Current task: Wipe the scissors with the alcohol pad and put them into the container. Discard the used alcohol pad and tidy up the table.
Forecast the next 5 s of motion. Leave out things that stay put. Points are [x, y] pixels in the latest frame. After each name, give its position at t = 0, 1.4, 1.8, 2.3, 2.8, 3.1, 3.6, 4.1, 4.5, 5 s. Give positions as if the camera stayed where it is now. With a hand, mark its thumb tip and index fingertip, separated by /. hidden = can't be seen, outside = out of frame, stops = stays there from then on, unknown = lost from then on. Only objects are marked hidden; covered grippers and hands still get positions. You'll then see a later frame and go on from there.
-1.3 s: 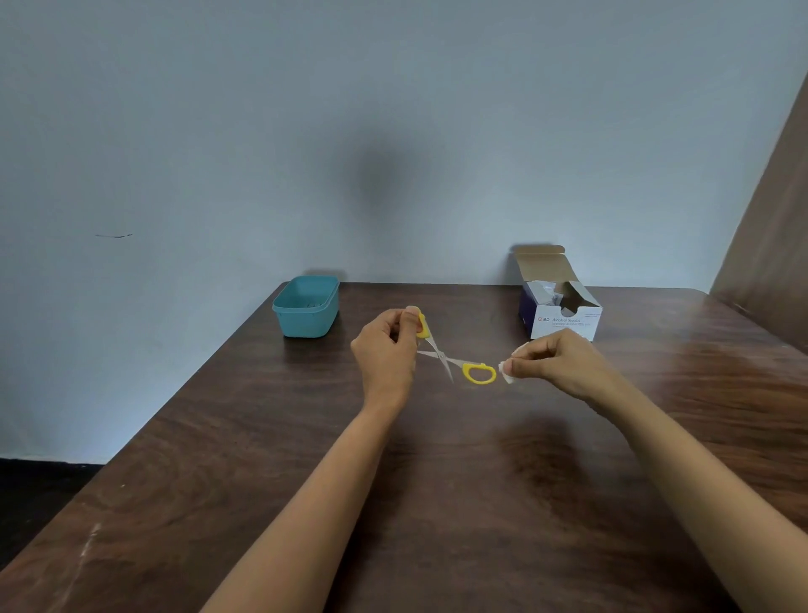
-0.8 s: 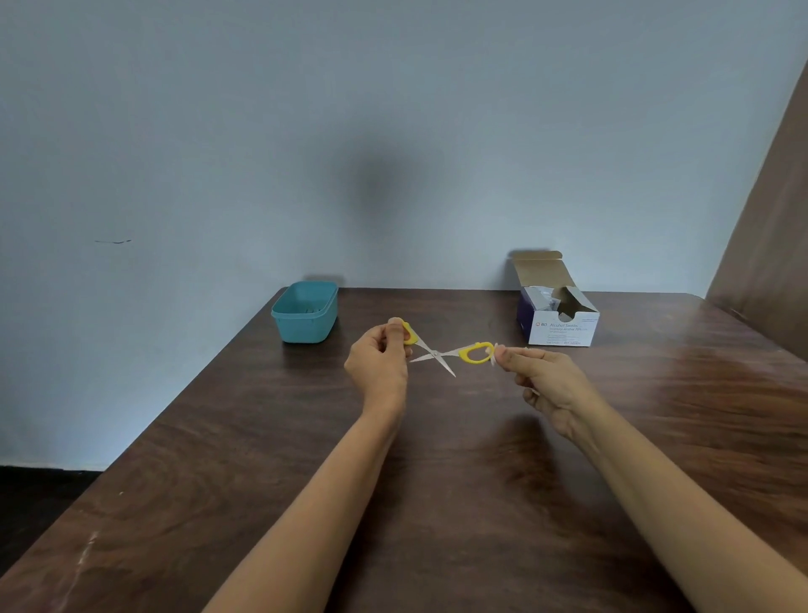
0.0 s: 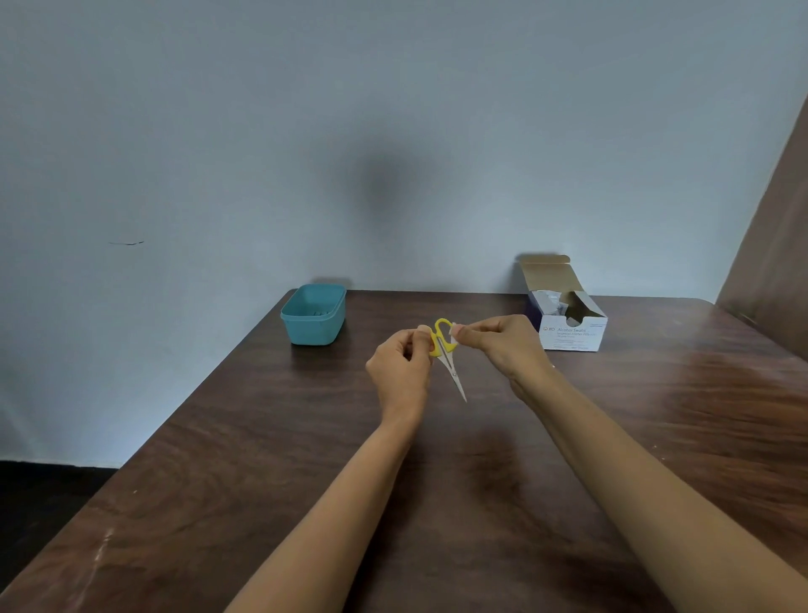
yellow-handled scissors: [447, 355] [357, 303] [305, 297] hidden hidden hidden hidden hidden hidden hidden
small white alcohol pad: [453, 332] [395, 266] [400, 292] [394, 323] [398, 324] [422, 312] [542, 339] [573, 357] [565, 357] [559, 362]
torn white pad wrapper: [533, 364] [533, 364] [533, 364] [533, 364] [533, 364] [533, 364] [533, 364] [541, 366] [542, 348] [552, 358]
left hand: [421, 323]/[437, 346] [339, 291]/[333, 298] [280, 289]/[270, 283] [295, 295]/[298, 293] [295, 292]/[297, 290] [335, 280]/[333, 276] [487, 348]/[479, 348] [536, 357]/[518, 369] [533, 352]/[527, 354] [543, 359]/[546, 355]
right hand: [448, 325]/[452, 334] [392, 263]/[395, 272] [398, 284]/[398, 298] [394, 314]/[394, 323] [398, 315]/[395, 326] [419, 305]/[418, 318] [543, 335]/[545, 342] [567, 356]/[572, 357] [563, 356]/[566, 353] [552, 364]/[561, 360]

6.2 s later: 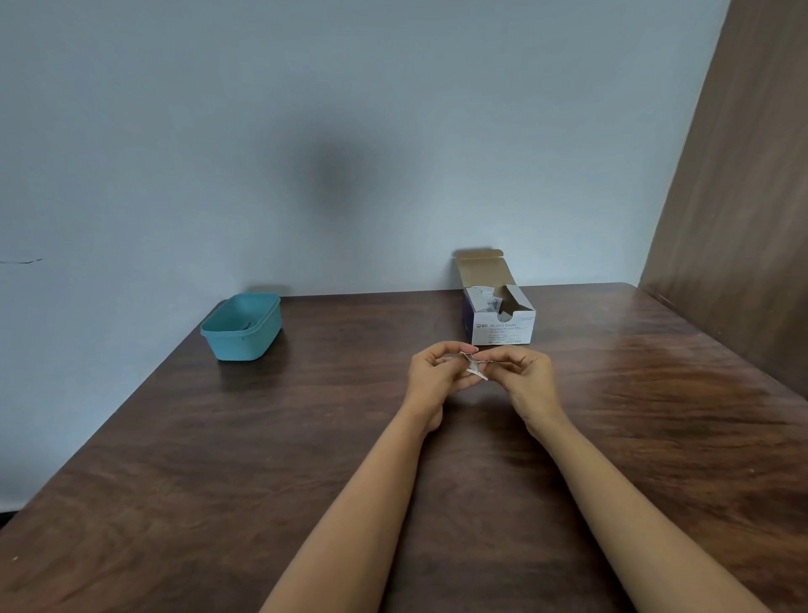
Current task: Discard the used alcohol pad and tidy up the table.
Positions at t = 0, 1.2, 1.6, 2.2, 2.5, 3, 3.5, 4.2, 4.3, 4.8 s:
torn white pad wrapper: [473, 367] [471, 373] [483, 379] [740, 495] outside outside hidden hidden hidden hidden
left hand: [471, 363]/[478, 355] [462, 361]/[467, 361] [473, 366]/[478, 366] [663, 442]/[678, 456] outside outside outside [554, 371]/[564, 378] [519, 362]/[528, 368] [495, 333]/[450, 310]
right hand: [479, 369]/[474, 357] [470, 372]/[481, 363] [486, 378]/[493, 371] [761, 501]/[764, 493] outside outside outside [633, 387]/[636, 401] [604, 371]/[607, 381] [563, 303]/[554, 317]

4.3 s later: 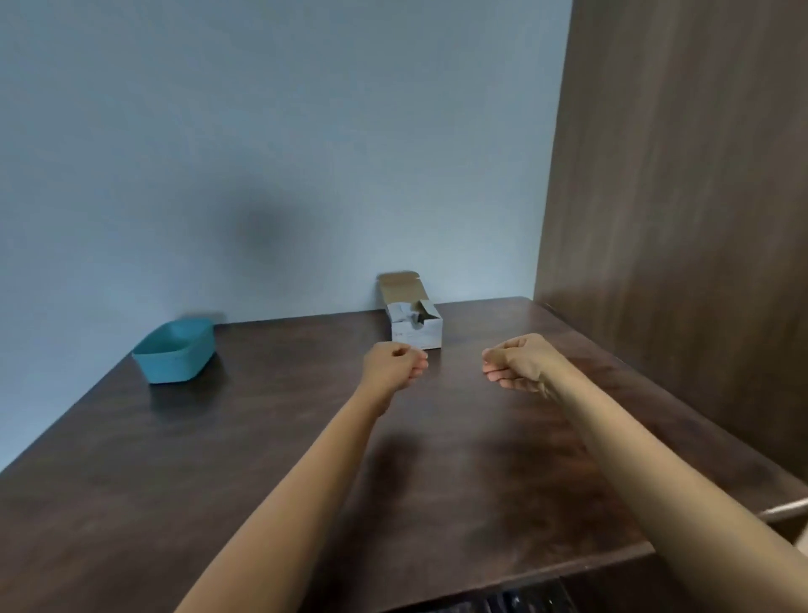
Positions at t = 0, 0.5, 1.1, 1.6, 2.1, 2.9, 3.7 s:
teal plastic container: [174, 350] [174, 350] [174, 350] [174, 350] [174, 350] [174, 350] [215, 342]
left hand: [418, 352]/[426, 358] [406, 336]/[370, 322] [402, 339]/[380, 312] [402, 340]/[380, 315] [404, 340]/[383, 317] [215, 346]/[138, 334] [246, 340]/[173, 343]
right hand: [481, 354]/[483, 361] [463, 310]/[456, 323] [441, 264]/[423, 287] [423, 290]/[414, 288] [415, 332]/[410, 319] [398, 345]/[405, 306] [394, 344]/[411, 312]

